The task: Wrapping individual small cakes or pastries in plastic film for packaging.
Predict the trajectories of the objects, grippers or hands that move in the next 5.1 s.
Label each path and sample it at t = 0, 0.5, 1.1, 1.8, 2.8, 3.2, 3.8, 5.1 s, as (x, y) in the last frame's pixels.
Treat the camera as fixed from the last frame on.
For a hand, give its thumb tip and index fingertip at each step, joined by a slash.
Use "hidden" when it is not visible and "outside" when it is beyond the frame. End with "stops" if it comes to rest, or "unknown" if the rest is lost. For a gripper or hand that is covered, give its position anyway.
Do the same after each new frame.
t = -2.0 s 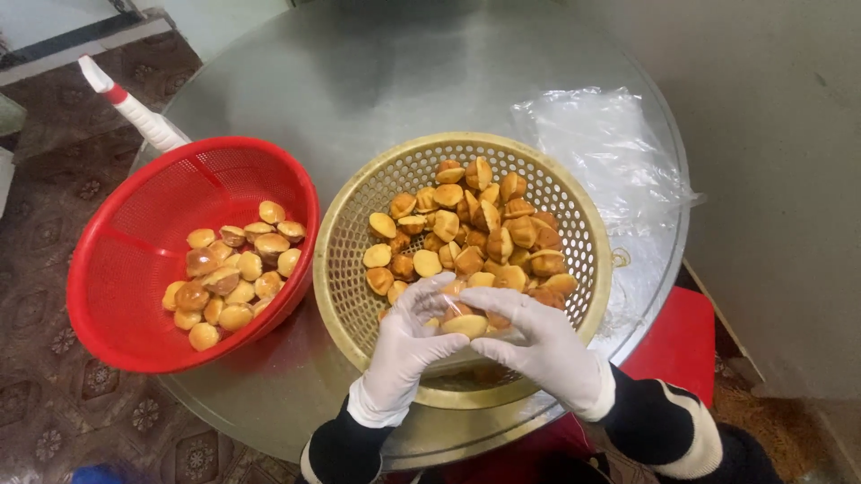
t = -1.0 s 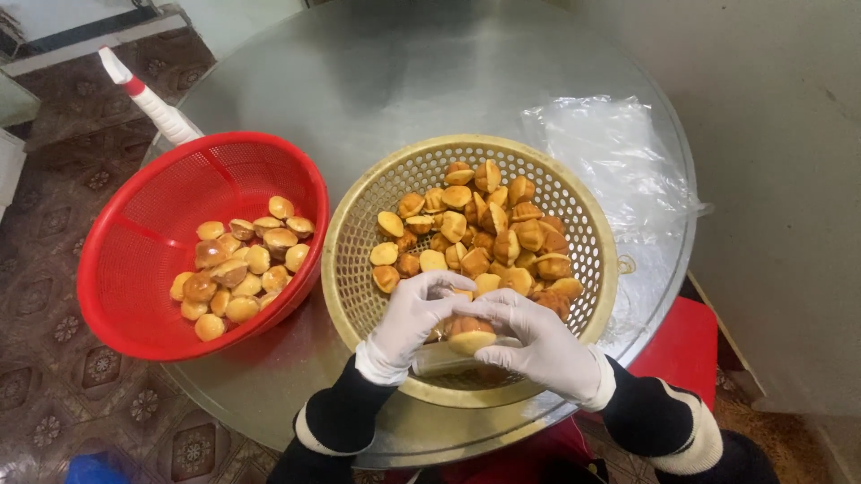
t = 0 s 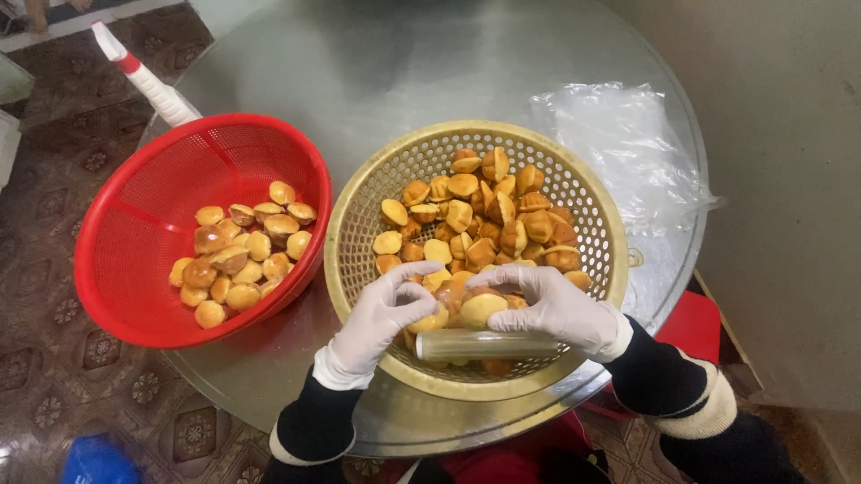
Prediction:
small golden cake in cling film: (482, 309) (477, 303) (464, 283) hidden hidden hidden (381, 316) (339, 255)
left hand: (439, 305)/(435, 259) (501, 333)/(499, 239) (505, 310)/(500, 281) (519, 329)/(507, 310) (507, 322)/(506, 321) (497, 301)/(498, 302) (393, 274)/(396, 266) (341, 203)/(359, 201)
right hand: (479, 327)/(466, 281) (471, 323)/(467, 266) (506, 316)/(503, 309) (509, 311)/(509, 309) (503, 318)/(506, 321) (507, 315)/(508, 317) (497, 331)/(500, 332) (493, 126)/(459, 72)

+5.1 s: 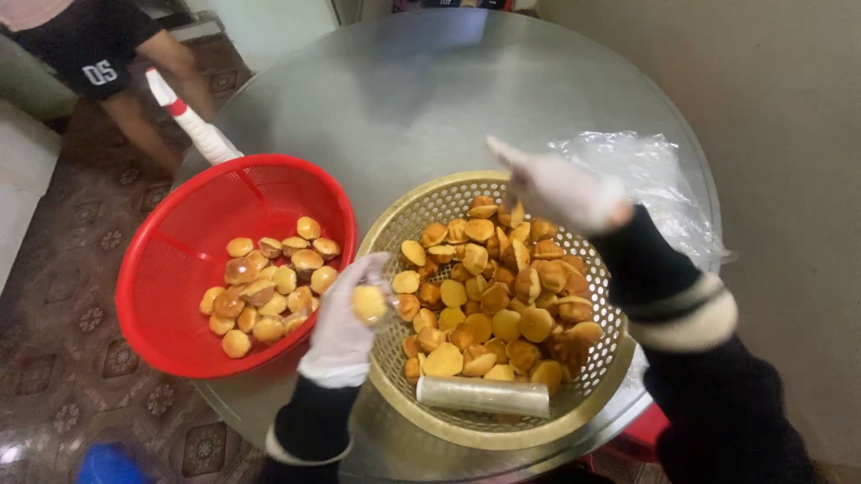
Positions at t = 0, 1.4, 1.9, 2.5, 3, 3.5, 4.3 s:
small golden cake in cling film: (369, 304) (469, 326) (478, 319) (490, 331) (485, 326) (475, 311) (481, 324)
left hand: (374, 257)/(389, 253) (494, 334)/(470, 267) (493, 328)/(480, 283) (503, 350)/(503, 301) (499, 349)/(492, 304) (484, 327)/(478, 288) (481, 334)/(490, 302)
right hand: (516, 186)/(485, 136) (477, 303)/(479, 299) (489, 291)/(478, 276) (484, 297)/(483, 282) (496, 294)/(487, 275) (503, 301)/(507, 301) (513, 297)/(514, 305)

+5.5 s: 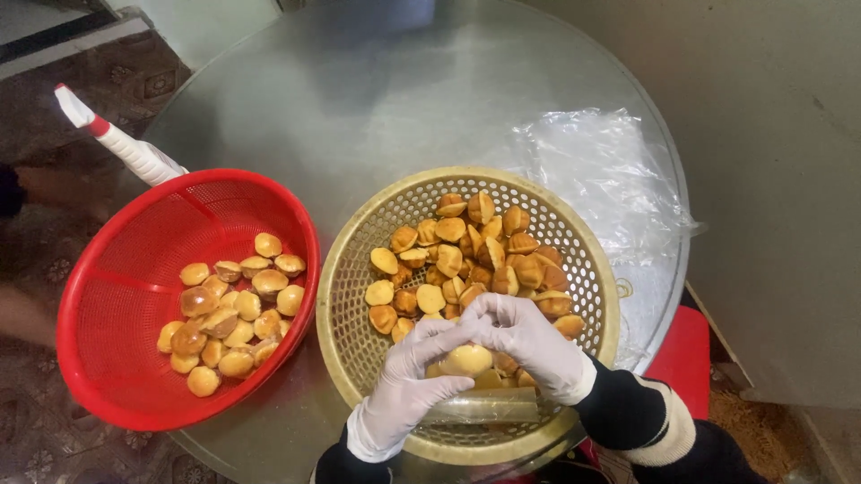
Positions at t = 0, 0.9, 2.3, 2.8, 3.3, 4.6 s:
small golden cake in cling film: (467, 358) (450, 348) (454, 357) (454, 357) (450, 351) (475, 361)
left hand: (474, 384)/(471, 331) (453, 369)/(452, 323) (459, 380)/(448, 334) (456, 379)/(441, 332) (451, 374)/(439, 329) (435, 382)/(447, 333)
right hand: (460, 327)/(464, 331) (493, 315)/(489, 302) (474, 335)/(468, 326) (475, 334)/(472, 317) (476, 339)/(475, 320) (484, 388)/(494, 319)

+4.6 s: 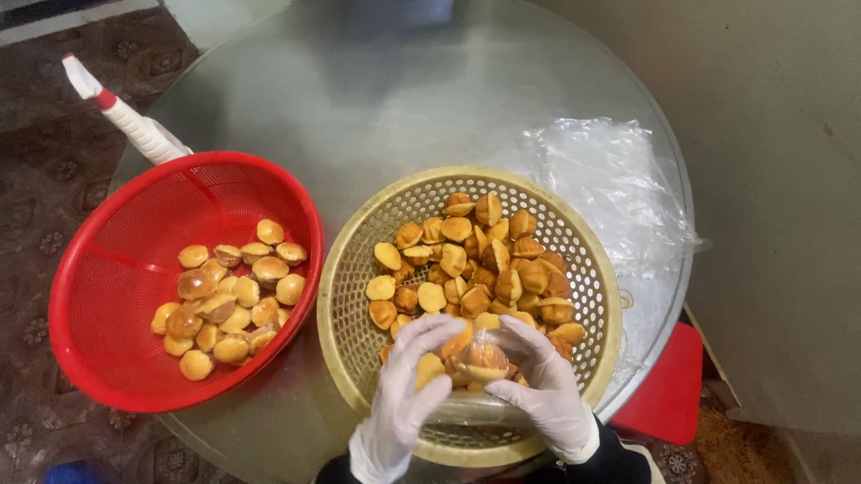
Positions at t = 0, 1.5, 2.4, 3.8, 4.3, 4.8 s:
small golden cake in cling film: (483, 362) (481, 376) (501, 363) (505, 351) (460, 336) (470, 371)
left hand: (447, 380)/(459, 332) (490, 345)/(486, 332) (381, 152)/(411, 114) (512, 370)/(513, 316) (453, 337)/(459, 300) (481, 386)/(483, 344)
right hand: (490, 390)/(504, 321) (486, 402)/(482, 354) (505, 386)/(502, 340) (511, 360)/(514, 325) (503, 358)/(498, 331) (497, 365)/(501, 347)

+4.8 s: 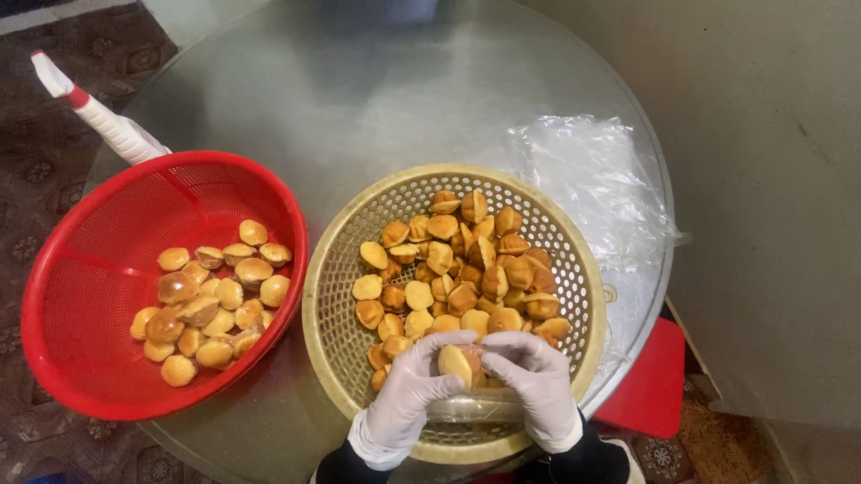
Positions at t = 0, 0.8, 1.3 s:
right hand: (484, 360)/(488, 341) (480, 364)/(465, 343) (477, 363)/(457, 349)

